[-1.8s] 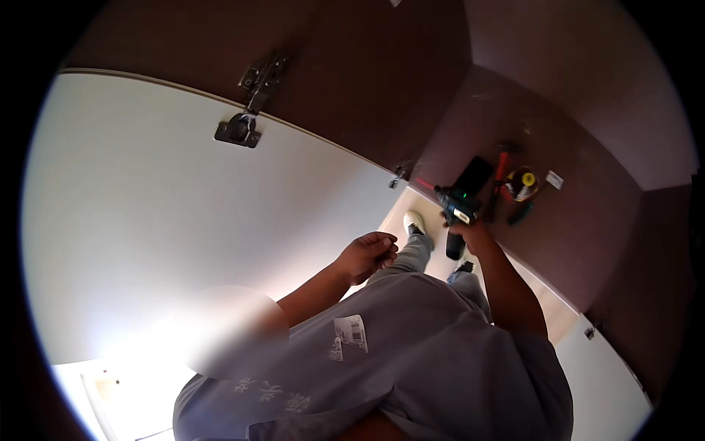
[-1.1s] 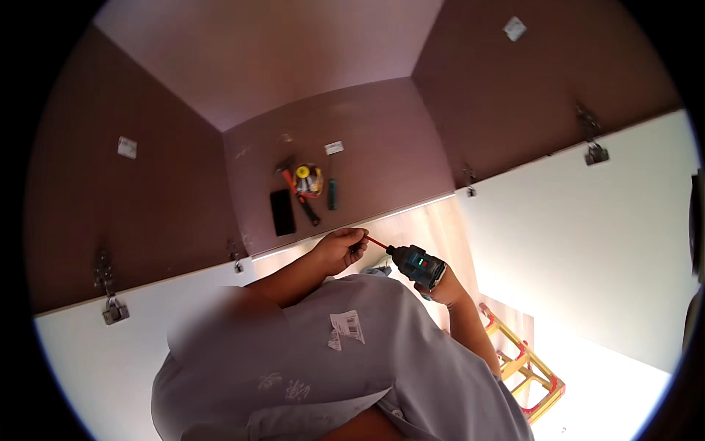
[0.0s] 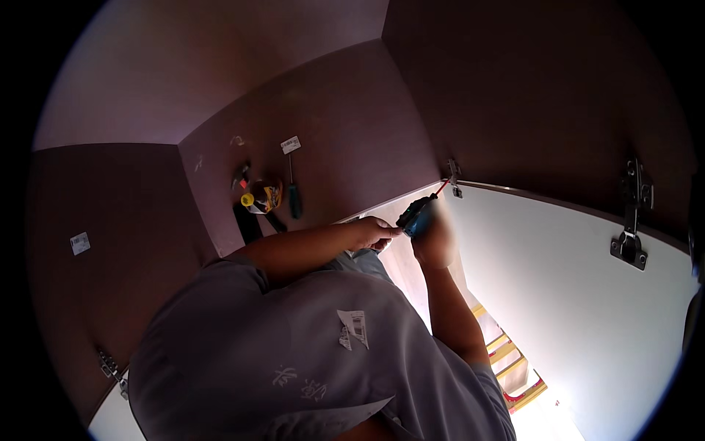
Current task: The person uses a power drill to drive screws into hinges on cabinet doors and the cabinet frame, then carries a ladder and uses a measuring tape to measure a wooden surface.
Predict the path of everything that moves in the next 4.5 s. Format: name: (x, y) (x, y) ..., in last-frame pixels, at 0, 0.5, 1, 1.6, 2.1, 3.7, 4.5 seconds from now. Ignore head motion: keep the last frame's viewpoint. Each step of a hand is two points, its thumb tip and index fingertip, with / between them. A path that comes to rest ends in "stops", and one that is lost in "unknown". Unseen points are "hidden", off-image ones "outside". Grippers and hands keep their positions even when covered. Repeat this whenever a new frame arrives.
blue cordless drill with red bit: (416, 217) (421, 210) (416, 206) (416, 199) (450, 271) (542, 300) (553, 282)
left hand: (399, 229)/(395, 238) (407, 221)/(402, 230) (402, 218)/(399, 225) (398, 211)/(394, 217) (396, 194)/(402, 195) (464, 220)/(462, 233) (490, 335)/(519, 258)
right hand: (424, 226)/(433, 210) (419, 218)/(434, 205) (415, 213)/(432, 198) (410, 215)/(429, 202) (437, 304)/(438, 263) (517, 298)/(548, 269) (492, 280)/(543, 250)

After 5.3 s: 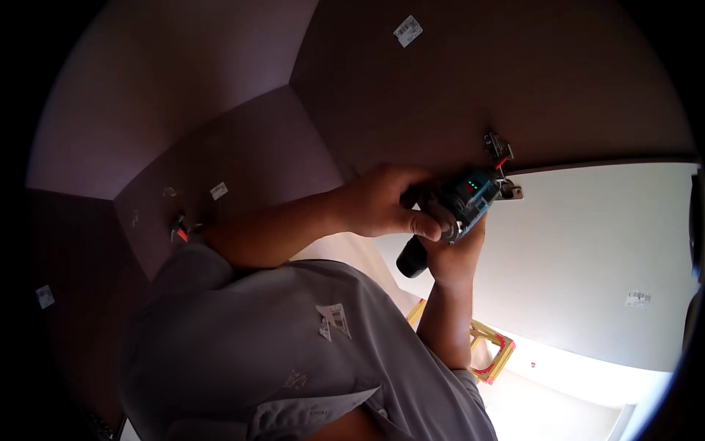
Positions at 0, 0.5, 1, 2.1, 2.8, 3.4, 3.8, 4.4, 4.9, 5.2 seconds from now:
blue cordless drill with red bit: (457, 207) (409, 312) (423, 373) (480, 325) (507, 242) hidden hidden hidden (500, 241) (487, 220)
small white cabinet door: hidden hidden (359, 257) (408, 174) (429, 217) (419, 229) (419, 229) (419, 229) (420, 230) (407, 231)
small white cabinet door: hidden hidden (430, 134) (430, 134) (430, 134) (430, 134) (442, 136) (481, 155) (489, 163) (489, 163)
left hand: (442, 238)/(439, 208) (326, 256)/(329, 257) (392, 305)/(395, 306) (444, 142)/(437, 126) (447, 203)/(436, 208) (455, 199)/(446, 197) (452, 142)/(435, 136) (504, 197)/(495, 192) (442, 233)/(432, 234) (429, 245)/(421, 250)
right hand: (418, 213)/(450, 190) (408, 342)/(407, 302) (414, 380)/(419, 368) (477, 325)/(477, 320) (503, 254)/(500, 247) (505, 235)/(500, 227) (510, 248)/(506, 241) (512, 257)/(508, 249) (503, 254)/(497, 245) (492, 228)/(484, 221)

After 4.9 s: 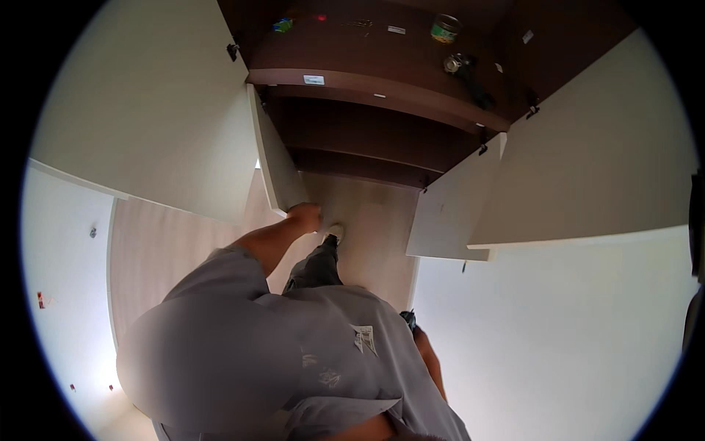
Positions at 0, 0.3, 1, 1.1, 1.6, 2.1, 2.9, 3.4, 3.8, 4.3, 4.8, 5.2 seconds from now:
blue cordless drill with red bit: (409, 321) (400, 261) (385, 166) (381, 155) (377, 136) (371, 136) (355, 171) (349, 170) (327, 117) (308, 98) stops
small white cabinet door: (277, 160) (270, 157) (244, 159) stops
left hand: (321, 217)/(315, 214) (298, 215)/(291, 217) (275, 218)/(272, 223) (289, 207)/(291, 210) (320, 175)/(323, 174) (308, 182)/(313, 181) (319, 179)/(321, 179) (314, 174)/(317, 174) (316, 173)/(320, 173) (314, 176)/(318, 176) (315, 174)/(319, 175) (319, 175)/(323, 175)
right hand: (395, 337)/(403, 324) (396, 277)/(396, 262) (378, 174)/(377, 166) (375, 161)/(374, 154) (372, 142)/(370, 135) (368, 145)/(364, 138) (357, 184)/(348, 175) (349, 180)/(345, 174) (321, 129)/(317, 116) (302, 110)/(298, 99) stops

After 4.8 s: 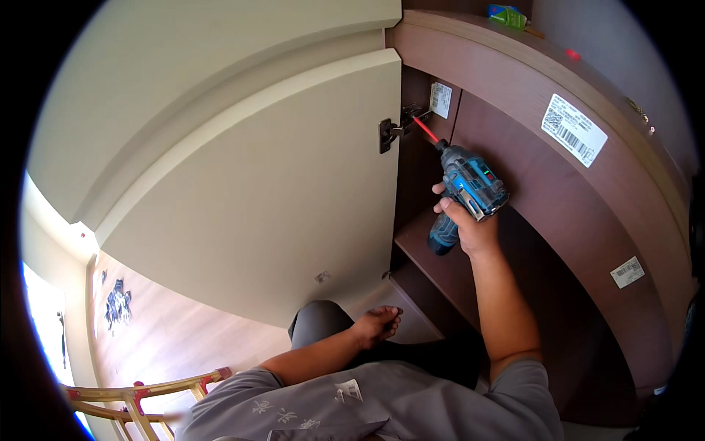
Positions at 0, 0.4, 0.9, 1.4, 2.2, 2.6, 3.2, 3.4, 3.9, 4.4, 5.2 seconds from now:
blue cordless drill with red bit: (471, 187) (481, 177) (467, 177) (465, 180) (492, 183) (446, 333) (440, 334) (432, 313) (414, 290) (412, 290) (419, 308)
left hand: (396, 309)/(400, 313) (400, 315)/(405, 318) (392, 303)/(398, 305) (394, 304)/(399, 306) (398, 296)/(403, 299) (381, 294)/(386, 300) (385, 303)/(389, 307) (386, 309)/(389, 311) (373, 335)/(377, 330) (375, 334)/(381, 330) (389, 316)/(396, 316)
right hand: (444, 201)/(448, 175) (454, 194)/(455, 182) (441, 192)/(446, 168) (436, 192)/(442, 168) (465, 205)/(468, 178) (432, 349)/(432, 327) (425, 348)/(424, 329) (420, 325)/(417, 316) (407, 289)/(405, 287) (404, 290)/(402, 288) (415, 308)/(407, 308)

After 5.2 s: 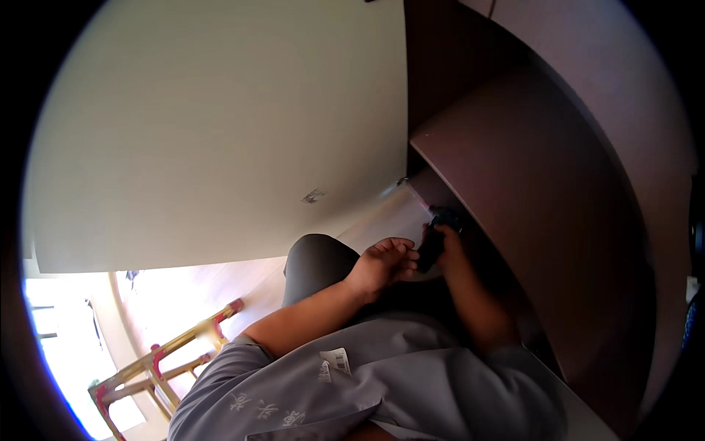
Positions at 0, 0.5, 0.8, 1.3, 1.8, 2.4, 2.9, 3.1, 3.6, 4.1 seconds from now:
blue cordless drill with red bit: (441, 226) (509, 310) (498, 363) (471, 398) (547, 419) (622, 407) (628, 406) (631, 404) (641, 403) (640, 405)
left hand: (402, 246)/(411, 245) (448, 227)/(449, 225) (472, 277)/(476, 277) (500, 324)/(500, 328) (536, 294)/(530, 299) (531, 252)/(522, 247) (539, 259)/(531, 254) (597, 327)/(599, 318) unknown
right hand: (436, 225)/(426, 224) (489, 324)/(490, 305) (475, 372)/(488, 350) (452, 394)/(475, 383) (527, 403)/(547, 407) (606, 406)/(617, 428) (617, 397)/(620, 426) (622, 394)/(622, 424) (631, 393)/(631, 416) (633, 394)/(631, 413)

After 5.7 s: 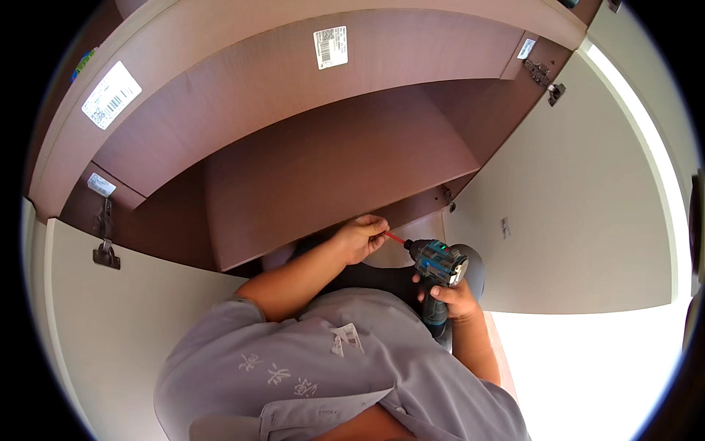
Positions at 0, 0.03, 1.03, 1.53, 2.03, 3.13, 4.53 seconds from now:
blue cordless drill with red bit: (438, 266) (439, 266) (445, 266) (446, 271) (451, 240) (428, 219) (429, 217)
left hand: (383, 222)/(384, 223) (384, 221)/(384, 222) (389, 209)/(390, 218) (396, 231)/(393, 237) (332, 192)/(327, 189) stops
right hand: (434, 292)/(424, 261) (434, 292)/(425, 261) (433, 297)/(433, 261) (440, 302)/(433, 264) (442, 264)/(459, 229) (424, 232)/(436, 219) (421, 225)/(432, 214)

